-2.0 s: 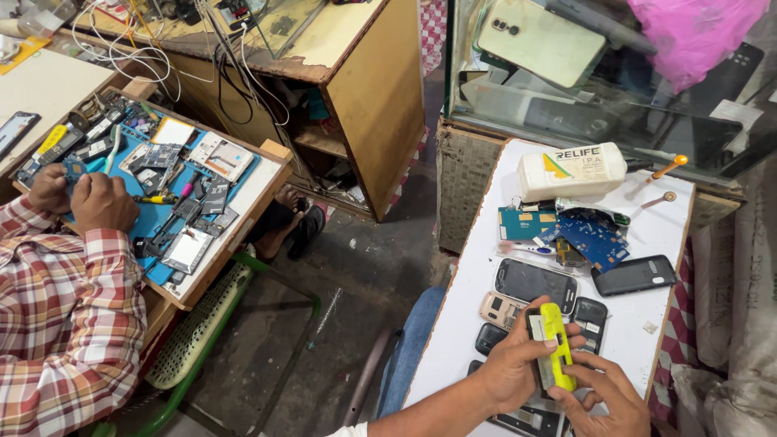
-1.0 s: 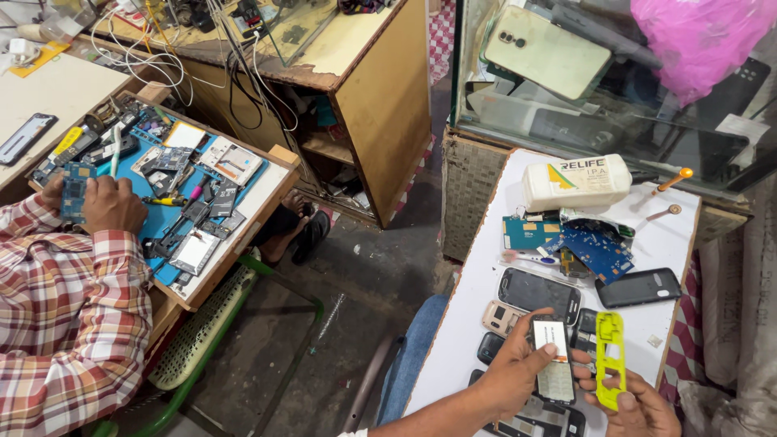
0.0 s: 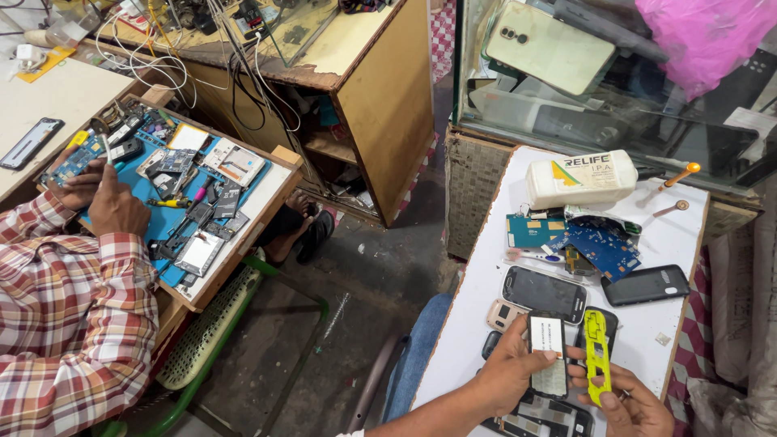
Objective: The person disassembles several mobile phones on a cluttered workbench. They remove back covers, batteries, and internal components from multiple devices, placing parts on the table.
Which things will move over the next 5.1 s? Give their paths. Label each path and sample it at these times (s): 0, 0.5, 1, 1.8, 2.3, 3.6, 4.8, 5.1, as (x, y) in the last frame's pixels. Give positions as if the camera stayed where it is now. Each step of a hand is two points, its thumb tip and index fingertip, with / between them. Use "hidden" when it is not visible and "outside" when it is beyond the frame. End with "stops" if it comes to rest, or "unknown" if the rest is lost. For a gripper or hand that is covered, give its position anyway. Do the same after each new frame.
yellow phone housing frame: (597, 356) (596, 355) (593, 356) (599, 351) (584, 356) (552, 333) (547, 366) (551, 363)
left hand: (553, 355)/(550, 321) (550, 352)/(549, 321) (547, 345)/(549, 319) (552, 365)/(535, 297) (544, 370)/(522, 297) (549, 361)/(538, 290) (543, 340)/(546, 330) (540, 339)/(540, 331)
right hand: (607, 389)/(595, 375) (604, 388)/(594, 375) (601, 389)/(591, 376) (601, 389)/(607, 367) (582, 395)/(605, 359) (535, 376)/(573, 340) (571, 389)/(574, 372) (576, 384)/(582, 366)

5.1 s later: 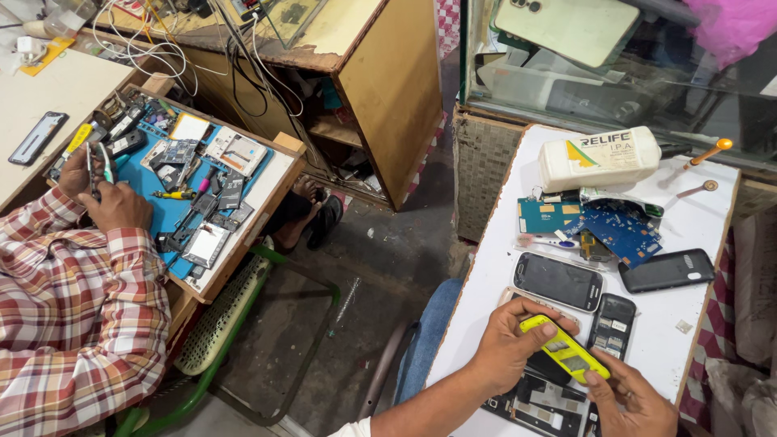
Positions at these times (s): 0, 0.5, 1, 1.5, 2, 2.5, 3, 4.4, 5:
yellow phone housing frame: (565, 350) (585, 351) (585, 353) (589, 361) (570, 353) (574, 356) (588, 352) (599, 363) (595, 373)
black keypad phone body: hidden hidden hidden hidden (572, 347) (577, 350) hidden (589, 365) (589, 378)
left hand: (552, 327)/(552, 318) (551, 326)/(564, 319) (555, 330)/(567, 326) (565, 344)/(572, 333) (554, 358)/(558, 341) (555, 359)/(557, 348) (569, 354)/(572, 334) (575, 375)/(567, 338) (591, 379)/(587, 370)
right hand: (591, 370)/(597, 352) (617, 367)/(619, 351) (616, 369)/(618, 354) (612, 373)/(613, 355) (597, 366)/(592, 352) (604, 367)/(601, 351) (618, 368)/(621, 352) (633, 383)/(632, 365) (619, 385)/(616, 372)

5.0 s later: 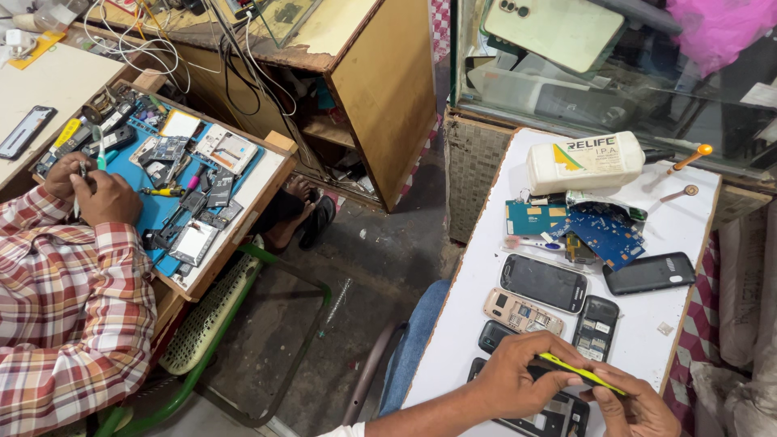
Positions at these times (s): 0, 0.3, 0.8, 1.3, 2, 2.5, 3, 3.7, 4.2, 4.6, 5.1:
yellow phone housing frame: (580, 373) (581, 373) (572, 359) (565, 341) (585, 345) (594, 339) (582, 339) (575, 372) (565, 364) (576, 380) (580, 384)
black keypad phone body: (574, 378) (575, 378) (571, 367) (564, 350) (583, 355) (592, 346) (581, 345) (575, 361) (565, 355) (573, 387) (574, 376)
left hand: (576, 379)/(572, 369) (574, 377)/(571, 370) (563, 360)/(559, 350) (551, 340)/(552, 330) (542, 333)/(548, 325) (547, 338)/(549, 323) (538, 328)/(538, 325) (561, 379)/(563, 344) (558, 365)/(559, 350) (570, 387)/(571, 367) (571, 384)/(573, 373)
right hand: (604, 385)/(601, 373) (604, 382)/(600, 369) (618, 377)/(613, 367) (613, 371)/(609, 360) (628, 371)/(623, 364) (638, 372)/(628, 363) (619, 372)/(618, 358) (620, 380)/(604, 354) (594, 381)/(598, 363) (591, 389)/(590, 374) (592, 390)/(596, 376)

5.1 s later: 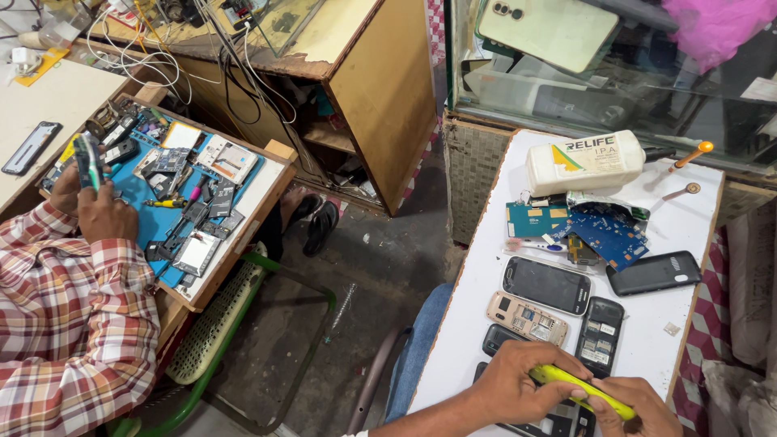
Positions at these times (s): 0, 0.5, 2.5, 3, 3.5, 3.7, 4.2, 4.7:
yellow phone housing frame: (584, 390) (578, 382) hidden hidden (556, 370) (561, 374) (574, 374) (589, 379)
left hand: (574, 390)/(576, 379) (558, 373)/(556, 355) (494, 255)/(503, 251) (499, 252)/(508, 241) (521, 278)/(530, 269) (514, 290)/(519, 283) (458, 313)/(457, 306) (454, 299)/(457, 289)

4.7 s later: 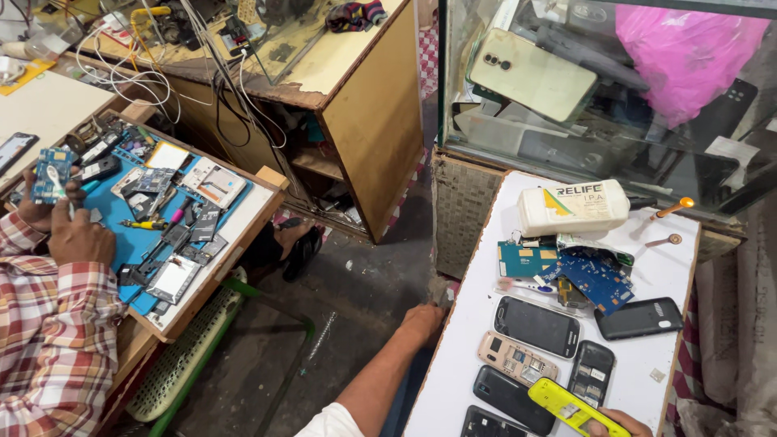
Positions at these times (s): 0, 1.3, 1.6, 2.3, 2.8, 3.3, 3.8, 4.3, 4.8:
yellow phone housing frame: (577, 412) (580, 406) (582, 412) (601, 409) (603, 411) (609, 413) stops
right hand: (573, 393)/(578, 381) (575, 398)/(582, 373) (587, 405)/(584, 392) (606, 409)/(610, 396) (601, 409)/(603, 382) (616, 392)/(590, 381) (621, 396)/(588, 381) (605, 415)/(597, 391) (607, 412)/(598, 388)

